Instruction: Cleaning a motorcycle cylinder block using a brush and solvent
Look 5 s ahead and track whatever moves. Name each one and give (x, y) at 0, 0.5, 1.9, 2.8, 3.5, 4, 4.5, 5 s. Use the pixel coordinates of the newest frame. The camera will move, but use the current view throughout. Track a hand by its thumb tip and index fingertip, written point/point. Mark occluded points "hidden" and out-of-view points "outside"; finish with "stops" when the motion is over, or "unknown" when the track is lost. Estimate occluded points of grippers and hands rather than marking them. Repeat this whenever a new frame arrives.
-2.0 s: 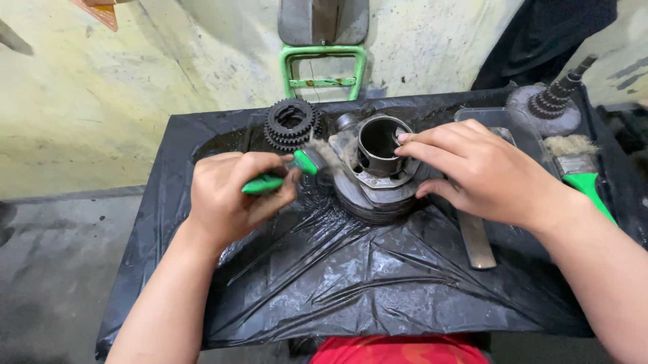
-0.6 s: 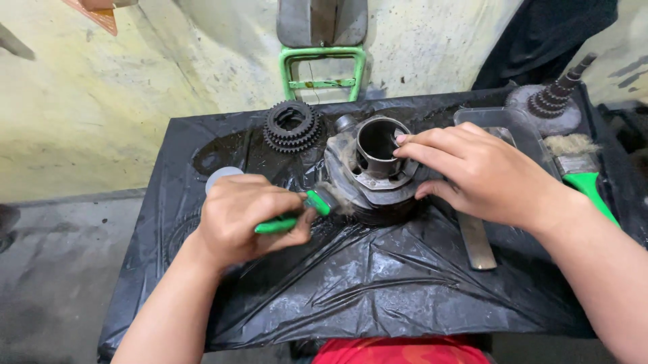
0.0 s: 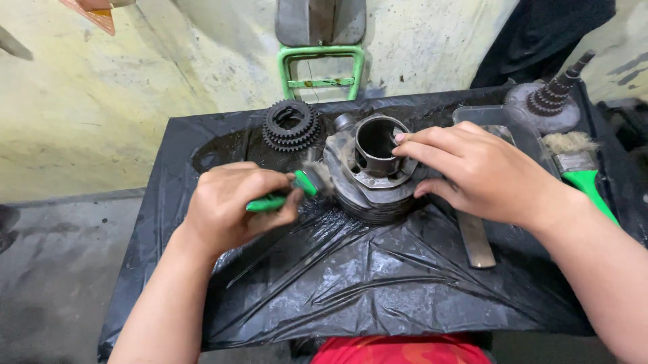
small green-handled paintbrush: (292, 191) (308, 214) (305, 202) (315, 215) (314, 219) (285, 153) (322, 229) (320, 231)
left hand: (301, 195)/(289, 186) (321, 218)/(307, 213) (307, 203)/(292, 195) (324, 220)/(311, 219) (324, 223)/(306, 219) (284, 163)/(268, 146) (331, 243)/(314, 234) (329, 251)/(312, 241)
right hand: (415, 190)/(400, 151) (416, 187)/(399, 150) (414, 174)/(395, 142) stops

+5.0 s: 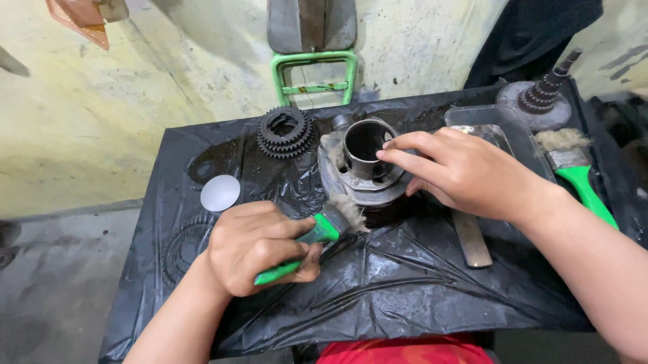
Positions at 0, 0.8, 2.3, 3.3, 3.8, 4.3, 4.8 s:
small green-handled paintbrush: (312, 237) (339, 237) (305, 218) (340, 231) (290, 195) (278, 172) (275, 156)
left hand: (322, 256)/(304, 247) (344, 255)/(330, 244) (312, 223)/(295, 218) (340, 247)/(336, 230) (293, 188)/(266, 171) (271, 164)/(240, 156) (267, 153)/(243, 147)
right hand: (410, 179)/(383, 154) (411, 178)/(383, 154) (393, 181)/(380, 146) (408, 176)/(383, 153) (408, 176)/(381, 154) (408, 175)/(381, 152) (400, 188)/(380, 151)

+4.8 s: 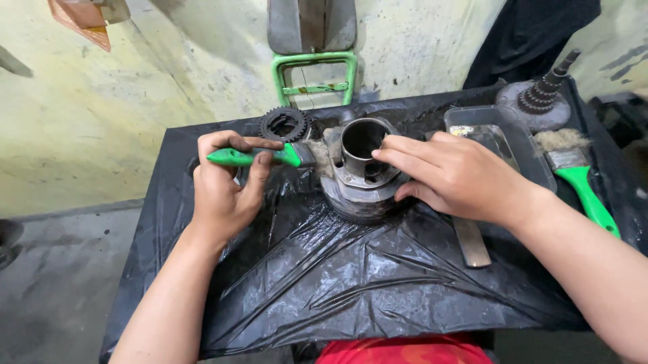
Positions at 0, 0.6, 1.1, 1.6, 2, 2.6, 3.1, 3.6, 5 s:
small green-handled paintbrush: (273, 157) (282, 190) (277, 175) (274, 163) (280, 174) (274, 174) (270, 160) (277, 176) (281, 173)
left hand: (266, 154)/(242, 147) (281, 186)/(258, 177) (276, 169)/(249, 159) (275, 164)/(248, 153) (282, 180)/(259, 171) (271, 167)/(248, 157) (269, 161)/(248, 158) (277, 177)/(260, 173) (286, 184)/(268, 177)
right hand: (398, 189)/(378, 152) (381, 205)/(374, 151) (384, 203)/(373, 151) (384, 203)/(374, 151) (383, 202)/(374, 152) (393, 197)/(381, 152) (400, 182)/(386, 147) (384, 209)/(380, 150) (392, 204)/(379, 153)

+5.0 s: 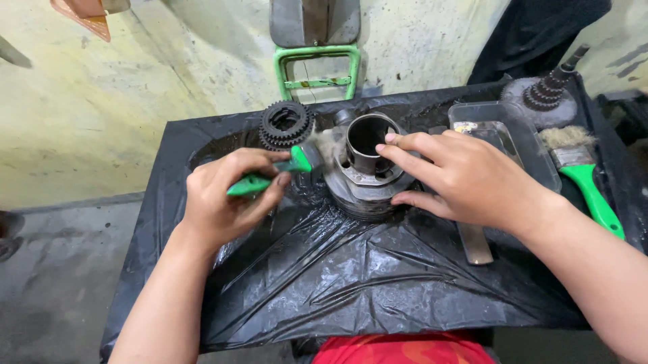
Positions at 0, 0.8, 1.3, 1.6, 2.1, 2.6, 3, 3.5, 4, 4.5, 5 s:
small green-handled paintbrush: (283, 168) (275, 161) (269, 160) (289, 189) (305, 219) (309, 218) (327, 233) (321, 223) (312, 220) (305, 215) (293, 197)
left hand: (288, 179)/(270, 172) (277, 169)/(258, 161) (266, 157)/(242, 152) (293, 190)/(271, 184) (317, 224)/(295, 221) (314, 220)/(290, 216) (334, 247)/(313, 237) (317, 239)/(316, 225) (315, 232)/(311, 228) (315, 224)/(286, 221) (287, 195)/(255, 183)
right hand: (395, 201)/(383, 149) (396, 202)/(384, 149) (394, 203)/(384, 150) (396, 202)/(384, 150) (398, 199)/(383, 149) (411, 182)/(384, 151) stops

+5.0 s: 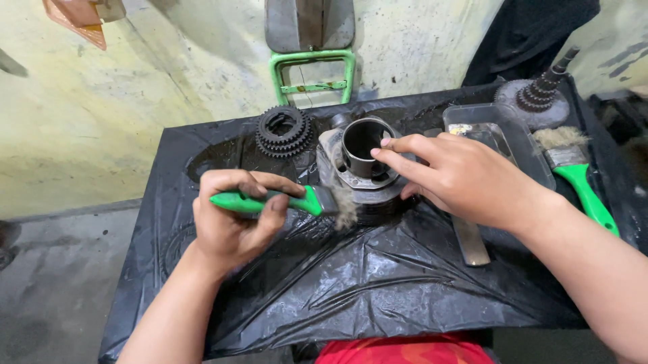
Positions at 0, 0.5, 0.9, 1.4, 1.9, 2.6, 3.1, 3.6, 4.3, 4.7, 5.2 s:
small green-handled paintbrush: (289, 202) (291, 203) (282, 182) (282, 179) (285, 191) (283, 177) (287, 190) (287, 176) (287, 194) (281, 190) (277, 188)
left hand: (283, 200)/(251, 189) (288, 199)/(263, 191) (279, 180)/(258, 173) (282, 179)/(260, 174) (285, 193)/(260, 184) (286, 182)/(257, 163) (286, 192)/(262, 180) (297, 189)/(279, 181) (288, 206)/(258, 201) (279, 191)/(247, 190) (271, 187)/(245, 184)

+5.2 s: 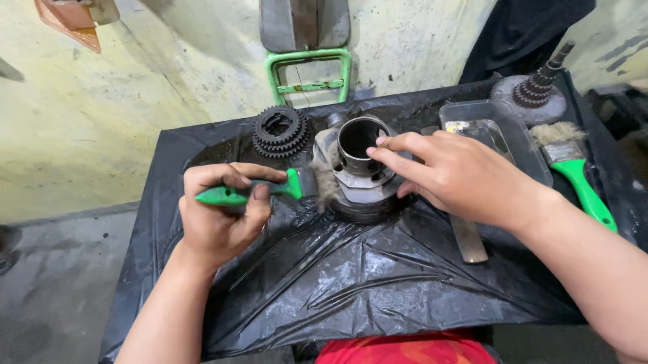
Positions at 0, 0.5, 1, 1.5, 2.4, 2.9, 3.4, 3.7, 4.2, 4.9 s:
small green-handled paintbrush: (272, 188) (276, 176) (285, 206) (302, 224) (306, 217) (316, 218) (282, 191) (284, 198) (278, 184) (292, 200)
left hand: (266, 188)/(240, 184) (273, 176)/(245, 167) (286, 207)/(256, 201) (304, 226)/(277, 225) (310, 220)/(292, 196) (320, 218)/(300, 195) (282, 191)/(256, 183) (282, 199)/(259, 194) (272, 182)/(249, 175) (287, 201)/(260, 192)
right hand: (402, 182)/(374, 153) (403, 182)/(375, 153) (403, 182)/(374, 152) (404, 182)/(376, 153) (403, 183)/(377, 153) (403, 183)/(376, 152) (400, 188)/(376, 151) (361, 208)/(372, 149) (347, 201)/(368, 156) (398, 201)/(396, 151)

